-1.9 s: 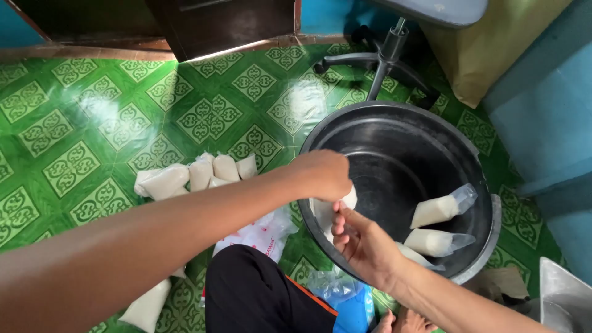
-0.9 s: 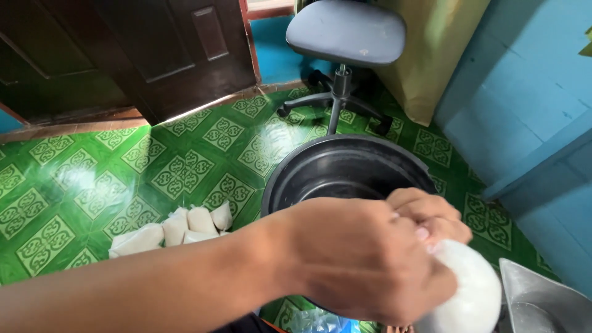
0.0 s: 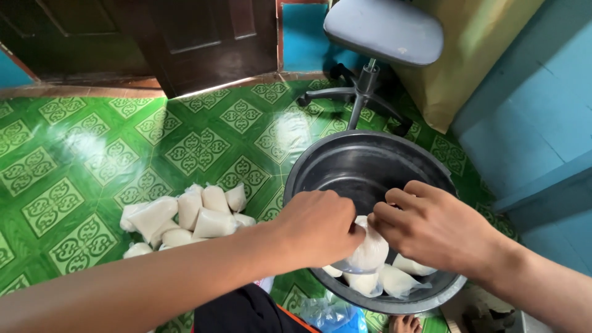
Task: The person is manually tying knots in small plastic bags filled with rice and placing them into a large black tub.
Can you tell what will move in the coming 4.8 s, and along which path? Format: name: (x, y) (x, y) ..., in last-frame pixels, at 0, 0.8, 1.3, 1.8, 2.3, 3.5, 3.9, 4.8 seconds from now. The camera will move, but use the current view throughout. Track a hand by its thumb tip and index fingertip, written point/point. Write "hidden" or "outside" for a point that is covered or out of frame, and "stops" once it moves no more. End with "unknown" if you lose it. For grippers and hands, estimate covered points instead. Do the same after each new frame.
knotted plastic bag of rice: (366, 250) (352, 259) (359, 244) (401, 245) (477, 248) (318, 250) stops
left hand: (354, 231)/(329, 238) (350, 245)/(348, 259) (355, 235)/(352, 243) (379, 201)/(366, 217) (419, 239)/(409, 236) (311, 244)/(310, 254) (310, 240)/(320, 248) (311, 253)/(316, 247)
right hand: (393, 228)/(379, 216) (370, 233)/(377, 236) (382, 234)/(389, 249) (372, 221)/(375, 234) (380, 249)/(376, 240) (332, 237)/(340, 253) (336, 236)/(344, 253) (332, 240)/(326, 250)

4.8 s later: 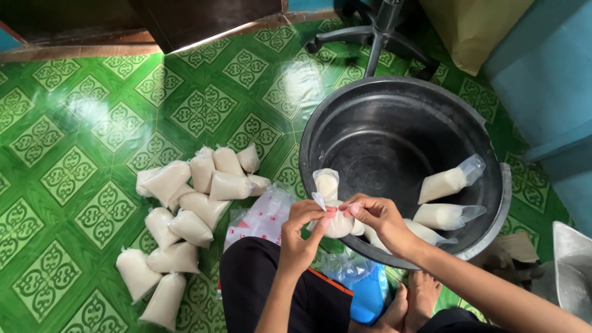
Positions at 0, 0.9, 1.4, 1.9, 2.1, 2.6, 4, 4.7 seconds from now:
left hand: (330, 223)/(335, 216) (337, 219)/(335, 216) (336, 219)/(337, 216) (332, 221)/(331, 215) (328, 222)/(329, 213) (332, 230)/(331, 222) (314, 219)/(315, 216) (341, 228)/(333, 225)
right hand: (352, 209)/(344, 219) (341, 218)/(344, 208) (335, 229)/(337, 214) (348, 220)/(335, 217) (361, 230)/(338, 221) (347, 232)/(343, 226) (360, 229)/(354, 225) (346, 228)/(347, 223)

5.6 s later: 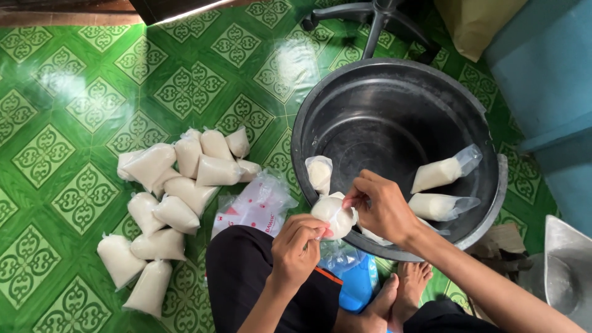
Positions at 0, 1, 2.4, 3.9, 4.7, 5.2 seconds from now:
knotted plastic bag of rice: (333, 217) (332, 215) (342, 209) (336, 212) (337, 210) (332, 207)
left hand: (323, 228)/(321, 236) (321, 222)/(330, 216) (333, 198)/(335, 208) (337, 204)/(315, 185) (333, 210)/(320, 179) (334, 208)/(331, 182)
right hand: (360, 205)/(351, 207) (349, 214)/(338, 206) (347, 197)/(362, 200) (341, 197)/(332, 197) (364, 209)/(341, 200) (348, 211)/(341, 205)

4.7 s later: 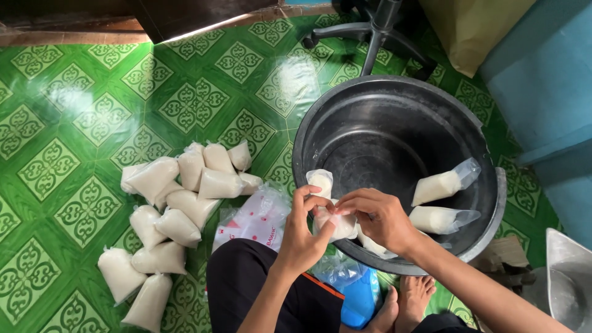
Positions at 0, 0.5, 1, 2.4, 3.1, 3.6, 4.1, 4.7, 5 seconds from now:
knotted plastic bag of rice: (337, 223) (332, 220) (331, 219) (328, 224) (330, 223) (332, 223) (334, 216) (326, 240) (266, 229)
left hand: (333, 223)/(321, 192) (334, 220)/(331, 195) (337, 224)/(339, 210) (327, 206)/(324, 212) (331, 213)/(319, 212) (327, 208)/(315, 214) (324, 225)/(309, 199) (305, 261)/(317, 238) (247, 248)/(255, 231)
right hand: (363, 222)/(341, 213) (348, 224)/(341, 218) (348, 231)/(346, 225) (342, 218)/(342, 218) (346, 223)/(344, 226) (345, 226)/(343, 216) (330, 242)/(338, 199) (377, 210)/(354, 233) (405, 197)/(389, 217)

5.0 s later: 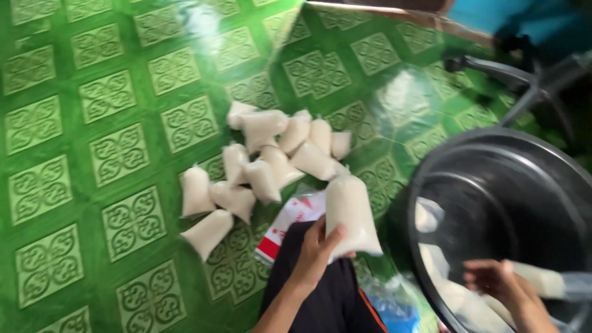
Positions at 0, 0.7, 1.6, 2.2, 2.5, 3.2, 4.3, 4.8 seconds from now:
knotted plastic bag of rice: (351, 217) (297, 159) (280, 149) stops
open plastic bag of rice: (426, 215) (426, 215) (426, 215) (426, 215) (415, 200) (488, 196) (519, 318) (489, 297)
left hand: (344, 229)/(348, 216) (298, 174)/(284, 151) (399, 308)/(385, 288) (372, 280)/(365, 274) (361, 274)/(356, 271) (371, 265)/(369, 254) outside/(537, 303) outside/(496, 278)

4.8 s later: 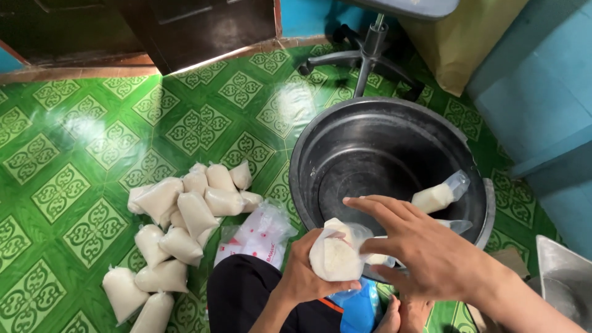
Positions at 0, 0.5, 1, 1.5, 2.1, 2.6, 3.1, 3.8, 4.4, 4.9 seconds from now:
open plastic bag of rice: (337, 257) (340, 264) (338, 263) (337, 274) (343, 286) (344, 303) (321, 259) (348, 233) (344, 259) (328, 257)
left hand: (358, 289)/(343, 238) (355, 289)/(350, 253) (354, 279)/(345, 253) (363, 283)/(353, 263) (363, 301)/(348, 274) (360, 329)/(349, 295) (340, 273)/(322, 248) (378, 280)/(330, 225) (362, 314)/(359, 254) (352, 283)/(342, 256)
right hand: (385, 274)/(367, 258) (392, 265)/(385, 262) (364, 261)/(359, 223) (333, 251)/(361, 241) (344, 250)/(376, 257) (353, 273)/(391, 268) (397, 223)/(360, 200) (351, 262)/(330, 255) (341, 234)/(324, 234) (373, 272)/(354, 231)

